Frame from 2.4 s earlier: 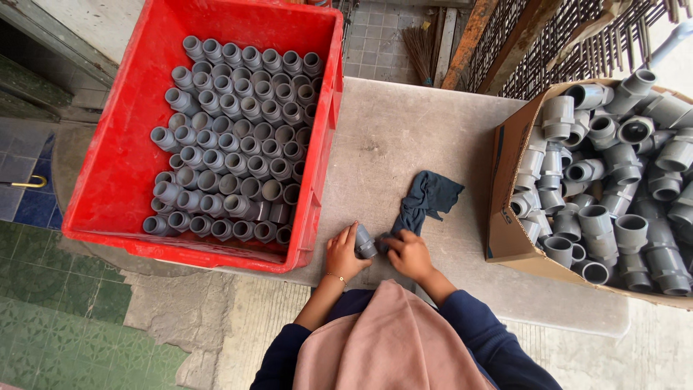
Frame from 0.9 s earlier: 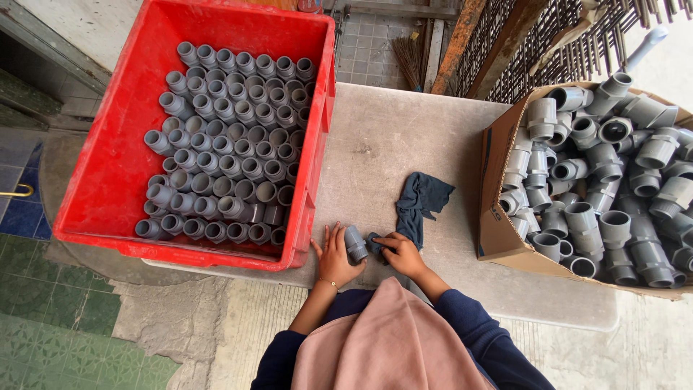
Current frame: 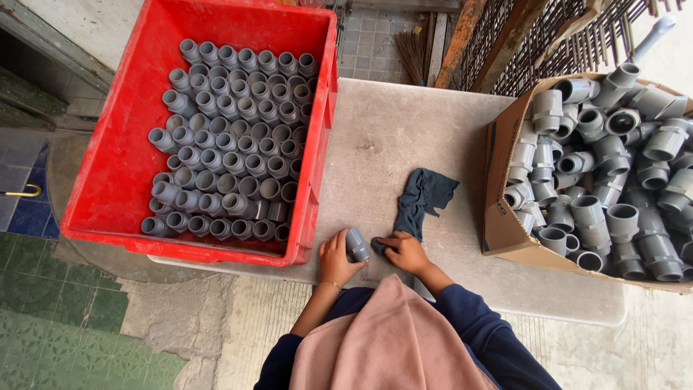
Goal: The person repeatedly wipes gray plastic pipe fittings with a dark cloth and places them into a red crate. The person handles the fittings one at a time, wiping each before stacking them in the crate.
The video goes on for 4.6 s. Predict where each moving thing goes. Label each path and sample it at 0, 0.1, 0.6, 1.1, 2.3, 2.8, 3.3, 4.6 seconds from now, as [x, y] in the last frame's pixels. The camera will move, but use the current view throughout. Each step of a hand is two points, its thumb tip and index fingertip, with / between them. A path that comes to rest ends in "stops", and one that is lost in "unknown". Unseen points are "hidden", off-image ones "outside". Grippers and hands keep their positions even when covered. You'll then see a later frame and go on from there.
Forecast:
left hand: [364, 263]/[347, 227] [366, 264]/[343, 229] [367, 263]/[344, 229] [365, 266]/[346, 229] [363, 259]/[363, 219] [361, 262]/[348, 225] [361, 263]/[343, 231] [366, 272]/[341, 234]
right hand: [385, 250]/[376, 241] [385, 249]/[375, 241] [381, 249]/[373, 244] [387, 235]/[378, 225] [369, 245]/[361, 227] [361, 252]/[351, 238] [357, 252]/[349, 235] [370, 255]/[364, 242]

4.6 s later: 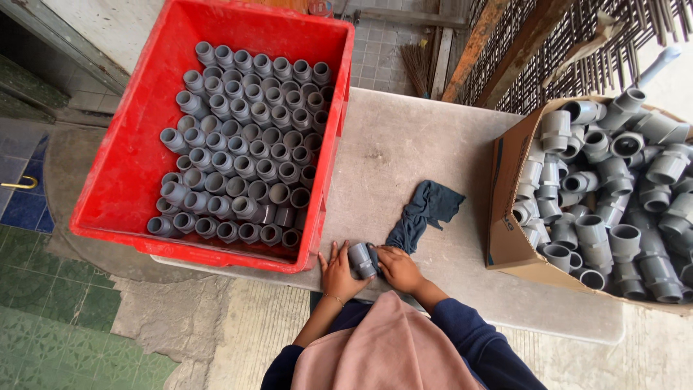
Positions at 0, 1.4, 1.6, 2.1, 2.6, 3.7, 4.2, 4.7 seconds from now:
gray plastic pipe fitting: [362, 260] [273, 212] [274, 216] [275, 217] [277, 215] hidden [269, 210] [269, 210]
left hand: [371, 280]/[348, 241] [260, 210]/[262, 211] [263, 219]/[262, 218] [260, 235]/[261, 219] [246, 247]/[267, 217] [275, 233]/[285, 199] [441, 234]/[445, 199] [556, 257]/[579, 236]
right hand: [375, 263]/[370, 250] [273, 224]/[270, 199] [277, 228]/[276, 203] [293, 225]/[283, 206] [291, 232]/[286, 198] [292, 207]/[279, 191] [455, 213]/[448, 188] [614, 269]/[597, 228]

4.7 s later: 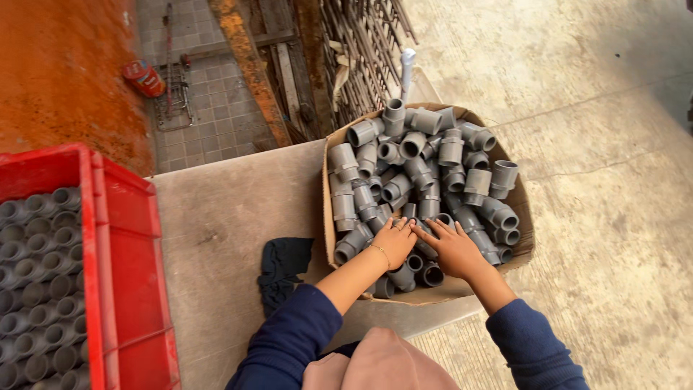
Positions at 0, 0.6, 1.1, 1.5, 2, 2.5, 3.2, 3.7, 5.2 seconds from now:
gray plastic pipe fitting: hidden hidden hidden hidden hidden [391, 247] [235, 325] [235, 323] [237, 329]
left hand: [404, 259]/[414, 231] [413, 246]/[411, 213] [392, 234]/[407, 204] [384, 243]/[394, 207] [390, 245]/[386, 209] [396, 271]/[392, 224] [248, 344]/[226, 306] [243, 346]/[230, 308] [238, 356]/[224, 316]
right hand: [440, 258]/[415, 228] [414, 239]/[409, 202] [408, 219]/[403, 189] [394, 212]/[416, 187] [389, 208]/[407, 199] [396, 258]/[393, 234] [268, 358]/[245, 333] [237, 346]/[225, 329] [235, 347]/[221, 333]

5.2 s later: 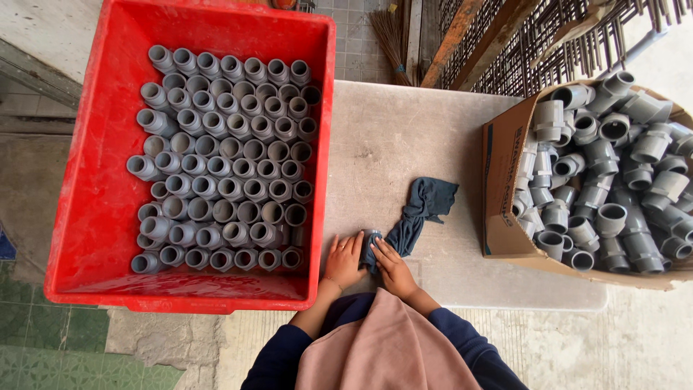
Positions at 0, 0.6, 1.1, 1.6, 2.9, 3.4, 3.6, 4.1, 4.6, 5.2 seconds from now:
gray plastic pipe fitting: [370, 247] [372, 245] [370, 241] [376, 242] [366, 247] [376, 247] [375, 242] [376, 246] [367, 243] [386, 247]
left hand: [364, 270]/[363, 231] [380, 265]/[366, 225] [378, 259]/[361, 229] [381, 261]/[372, 223] [373, 267]/[355, 235] [369, 263]/[370, 224] [382, 262]/[364, 219] [388, 265]/[364, 232] [377, 267]/[358, 241] [385, 263]/[377, 223]
right hand: [376, 261]/[368, 243] [384, 251]/[375, 237] [381, 251]/[371, 237] [398, 261]/[382, 255] [379, 261]/[367, 250] [394, 266]/[377, 260] [401, 258]/[388, 244] [401, 251]/[391, 237] [373, 249]/[362, 239] [397, 248]/[390, 234]

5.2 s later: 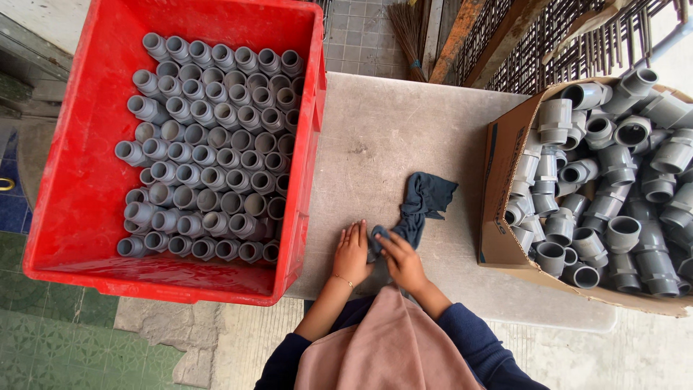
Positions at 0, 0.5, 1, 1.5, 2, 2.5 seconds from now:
gray plastic pipe fitting: [372, 247] [355, 250] [363, 242] [362, 248] [363, 248] [353, 252]
left hand: [371, 264]/[364, 221] [361, 268]/[347, 229] [371, 260]/[356, 227] [368, 266]/[358, 228] [370, 267]/[352, 231] [364, 271]/[335, 237]
right hand: [381, 249]/[374, 234] [366, 259]/[356, 250] [367, 256]/[360, 239] [373, 259]/[365, 246] [373, 246]/[369, 233] [377, 240]/[375, 224]

